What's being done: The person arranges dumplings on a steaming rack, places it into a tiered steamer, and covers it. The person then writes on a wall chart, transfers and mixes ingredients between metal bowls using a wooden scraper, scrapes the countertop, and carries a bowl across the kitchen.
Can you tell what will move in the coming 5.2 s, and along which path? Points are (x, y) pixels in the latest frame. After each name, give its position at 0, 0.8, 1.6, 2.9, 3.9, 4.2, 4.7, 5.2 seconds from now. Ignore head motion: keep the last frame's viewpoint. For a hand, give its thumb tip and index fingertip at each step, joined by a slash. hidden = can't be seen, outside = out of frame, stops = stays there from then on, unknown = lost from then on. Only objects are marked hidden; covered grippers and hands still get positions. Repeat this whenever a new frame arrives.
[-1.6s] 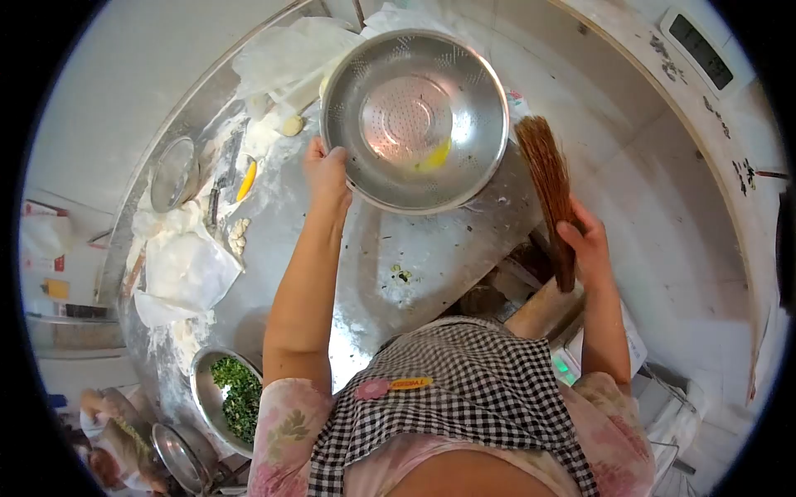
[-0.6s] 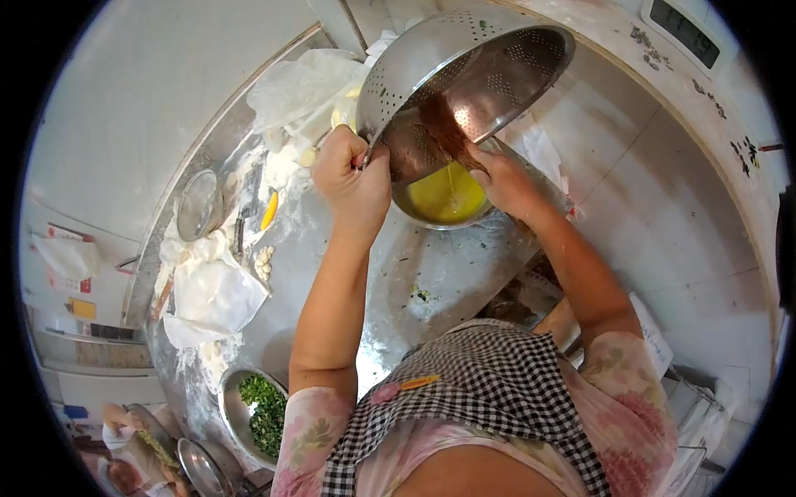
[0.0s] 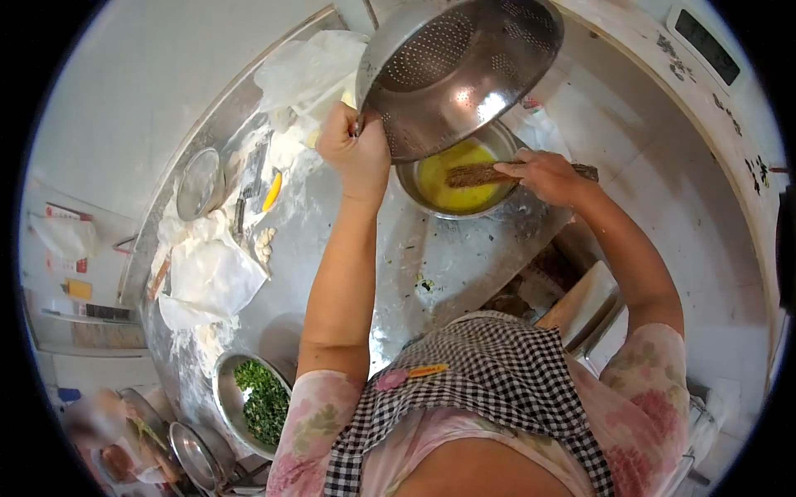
perforated steel colander: (458, 72) (314, 209) (302, 199) stops
brown bamboo brush: (516, 173) (517, 181) (511, 173) (266, 384) (361, 298) (348, 283) (234, 418) (213, 427)
steel bowl with a little yellow liquid: (458, 171) (458, 171) (442, 170) outside (275, 417) (279, 394) (283, 388) (283, 388)
steel bowl of chopped greens: (255, 403) (255, 403) (255, 403) (260, 411) (322, 325) (335, 330) stops
left hand: (367, 117)/(355, 132) (299, 259)/(293, 255) (434, 205)/(439, 202) outside (288, 451)/(290, 440) (287, 434)/(290, 422) (334, 481)/(339, 478) (203, 490)/(203, 490)
right hand: (526, 180)/(499, 165) (529, 189)/(515, 164) (523, 184)/(510, 162) (262, 393)/(269, 383) (361, 303)/(367, 298) (346, 296)/(356, 279) (240, 434)/(232, 415) (212, 444)/(217, 424)

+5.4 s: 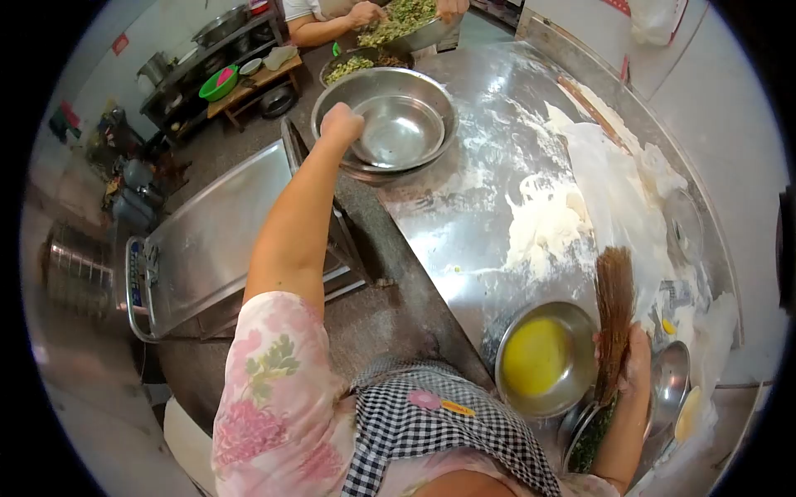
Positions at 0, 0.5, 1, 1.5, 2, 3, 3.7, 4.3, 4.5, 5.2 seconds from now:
brown bamboo brush: (613, 323) (575, 281) (625, 429) (618, 423) stops
small empty steel bowl: (396, 132) (383, 84) (444, 209) (459, 224) (407, 238) (404, 274) (347, 243) (338, 247) (344, 251) (344, 246)
yellow-handled dough scraper: (667, 323) (667, 323) (667, 323) (667, 323) hidden hidden (623, 237) (483, 286) (524, 195) (490, 178)
left hand: (356, 117)/(347, 112) (358, 95)/(363, 93) (407, 216)/(422, 215) (430, 239)/(435, 234) (380, 269)/(375, 261) (378, 306)/(376, 298) (316, 273)/(326, 270) (309, 275)/(316, 271) (316, 280)/(322, 272) (315, 277)/(320, 267)
right hand: (637, 320)/(611, 324) (614, 271)/(568, 258) (621, 427)/(631, 427) (673, 371)/(677, 367) (665, 309)/(665, 312) (664, 327)/(667, 330) (626, 254)/(628, 252) (494, 305)/(493, 291) (539, 212)/(536, 205) (503, 194)/(500, 190)

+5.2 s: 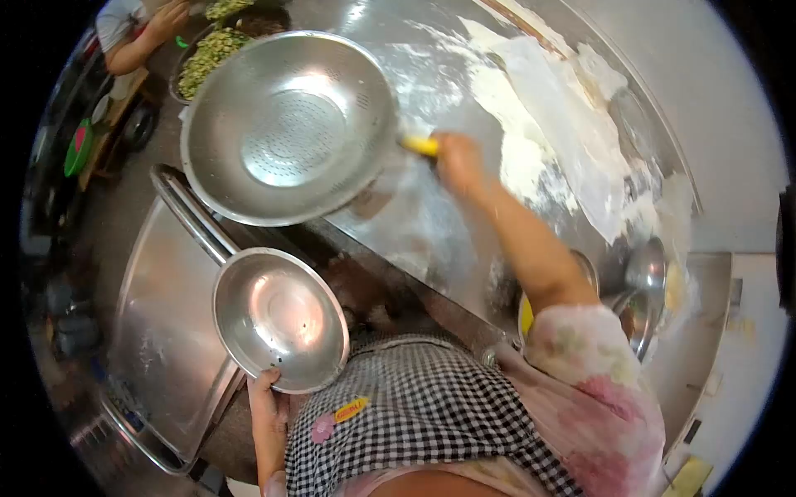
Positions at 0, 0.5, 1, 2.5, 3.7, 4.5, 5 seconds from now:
small empty steel bowl: (281, 321) (318, 305) (399, 264) (452, 236) (452, 236) hidden hidden
yellow-handled dough scraper: (419, 140) (474, 303) (517, 146) (516, 164) (516, 164) hidden hidden
left hand: (275, 375)/(268, 346) (292, 353)/(292, 334) (356, 313)/(353, 294) (295, 314)/(342, 312) (623, 146)/(614, 143) (324, 488)/(325, 485) (313, 489)/(313, 484)
right hand: (440, 153)/(434, 148) (475, 321)/(480, 300) (533, 167)/(524, 147) (313, 363)/(329, 348) (604, 149)/(605, 118) unknown

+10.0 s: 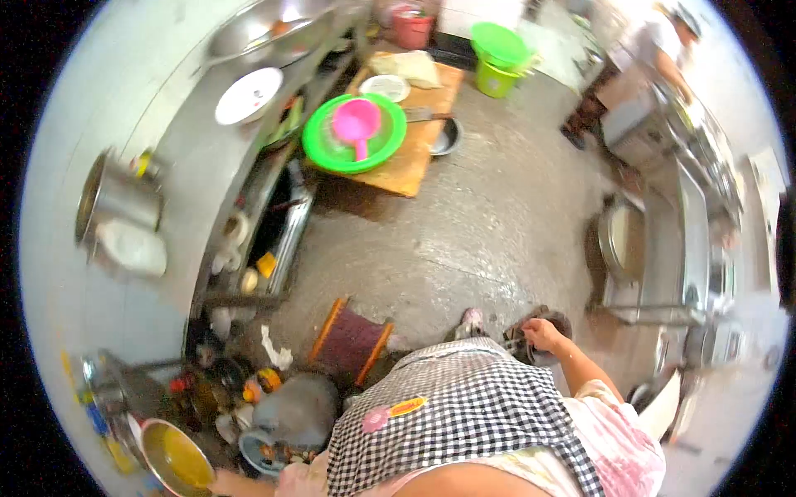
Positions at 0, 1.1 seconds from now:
steel bowl of deep yellow liquid: (178, 458) (652, 163)
left hand: (244, 434)/(238, 438) (638, 154)/(632, 149)
right hand: (527, 332)/(523, 328) (598, 381)/(593, 384)

